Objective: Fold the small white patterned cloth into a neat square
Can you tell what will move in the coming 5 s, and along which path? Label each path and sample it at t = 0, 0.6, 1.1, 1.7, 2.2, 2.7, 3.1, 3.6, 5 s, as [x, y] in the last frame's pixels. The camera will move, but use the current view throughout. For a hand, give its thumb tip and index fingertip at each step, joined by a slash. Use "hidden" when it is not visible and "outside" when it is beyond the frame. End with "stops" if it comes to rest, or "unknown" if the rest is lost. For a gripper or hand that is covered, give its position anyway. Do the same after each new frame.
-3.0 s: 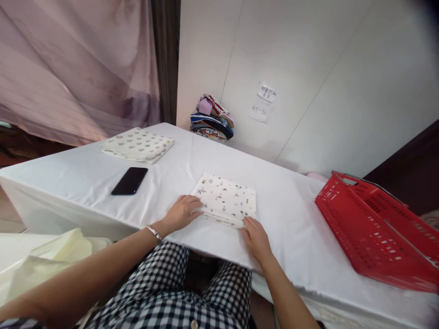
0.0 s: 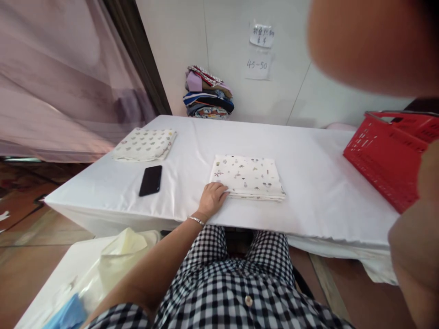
folded white patterned cloth: [246, 176] [246, 176] [246, 176] [246, 176] [248, 176] [245, 177] [242, 163] stops
left hand: [228, 192]/[230, 189] [228, 192]/[230, 188] [226, 193]/[228, 190] [233, 192]/[232, 192] [218, 182]/[218, 184] [221, 171]/[215, 172] [219, 159]/[212, 158] [230, 174]/[231, 170] [221, 177]/[227, 175]

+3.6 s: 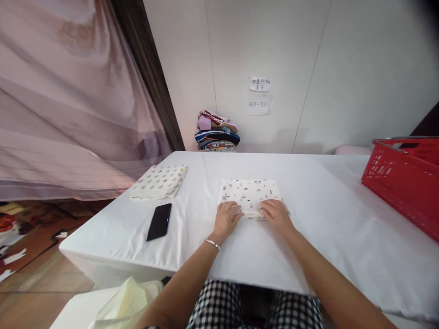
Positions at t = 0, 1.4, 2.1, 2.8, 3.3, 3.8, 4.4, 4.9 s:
left hand: [239, 213]/[240, 209] [230, 217]/[236, 214] [221, 214]/[218, 209] [221, 215]/[220, 209] [233, 219]/[234, 213] stops
right hand: [264, 210]/[259, 206] [276, 209]/[275, 214] [283, 212]/[286, 205] [286, 212]/[287, 206] [294, 221]/[288, 211] [288, 221]/[284, 210] [292, 222]/[286, 208] [290, 218]/[283, 210]

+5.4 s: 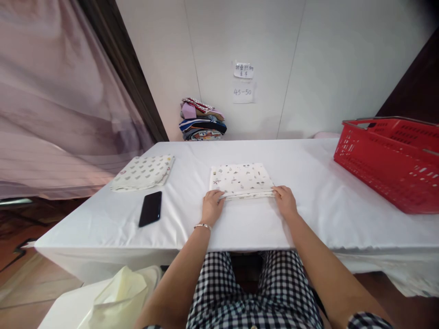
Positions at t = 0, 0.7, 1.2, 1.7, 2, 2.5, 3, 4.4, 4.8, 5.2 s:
left hand: [223, 199]/[225, 194] [222, 200]/[225, 195] [214, 196]/[213, 194] [224, 200]/[222, 199] [222, 196]/[216, 191] [216, 190]/[217, 191] [211, 192]/[212, 194] [211, 192]/[210, 188] [231, 203]/[228, 200] [213, 187]/[211, 178]
right hand: [276, 192]/[270, 188] [274, 191]/[270, 188] [271, 195]/[267, 188] [279, 192]/[272, 187] [278, 193]/[271, 186] [271, 197]/[265, 190] [259, 183]/[255, 181] [267, 187]/[266, 184] [258, 186]/[254, 183] [239, 214]/[234, 204]

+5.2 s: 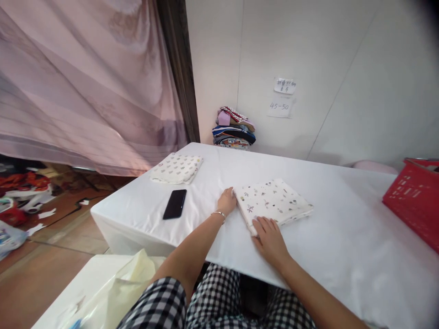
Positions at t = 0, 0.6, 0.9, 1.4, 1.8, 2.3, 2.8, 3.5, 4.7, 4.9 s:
left hand: [234, 198]/[233, 188] [230, 191]/[233, 189] [248, 208]/[248, 201] [254, 220]/[256, 212] [250, 224]/[260, 222] [262, 229]/[266, 218] [264, 233]/[270, 224] [238, 219]/[241, 218] [237, 220]/[241, 216] [235, 223]/[241, 216]
right hand: [256, 235]/[253, 222] [254, 233]/[250, 223] [253, 235]/[250, 222] [311, 206]/[305, 204] [302, 210]/[301, 211] [290, 213]/[288, 204] [284, 230]/[281, 218] [287, 235]/[283, 221] [289, 235]/[283, 225] [292, 237]/[284, 224]

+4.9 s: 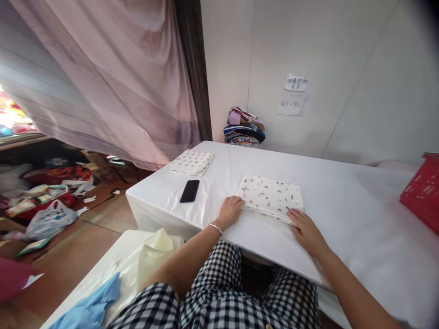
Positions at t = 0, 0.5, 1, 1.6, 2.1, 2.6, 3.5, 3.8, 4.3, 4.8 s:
folded white patterned cloth: [271, 197] [270, 197] [269, 194] [271, 193] [297, 183] [287, 190] [274, 200] [276, 201] [275, 202] [274, 203]
left hand: [241, 209]/[246, 203] [243, 206]/[250, 204] [260, 210]/[269, 201] [262, 198]/[272, 189] [278, 169]/[284, 154] unknown
right hand: [293, 225]/[286, 213] [296, 220]/[283, 210] [300, 214]/[286, 205] [309, 210]/[293, 199] [296, 229]/[288, 218] [300, 214]/[305, 207] [292, 210]/[289, 205] [258, 197]/[259, 202] [259, 200]/[258, 203] [255, 199]/[255, 201]

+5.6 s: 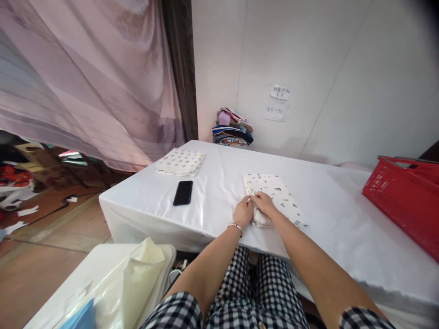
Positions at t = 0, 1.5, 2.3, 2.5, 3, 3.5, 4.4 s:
right hand: [253, 198]/[254, 201] [255, 205]/[251, 207] [249, 185]/[250, 188] [251, 185]/[250, 188] [246, 180]/[245, 182] [246, 183]/[243, 178] [275, 233]/[269, 219]

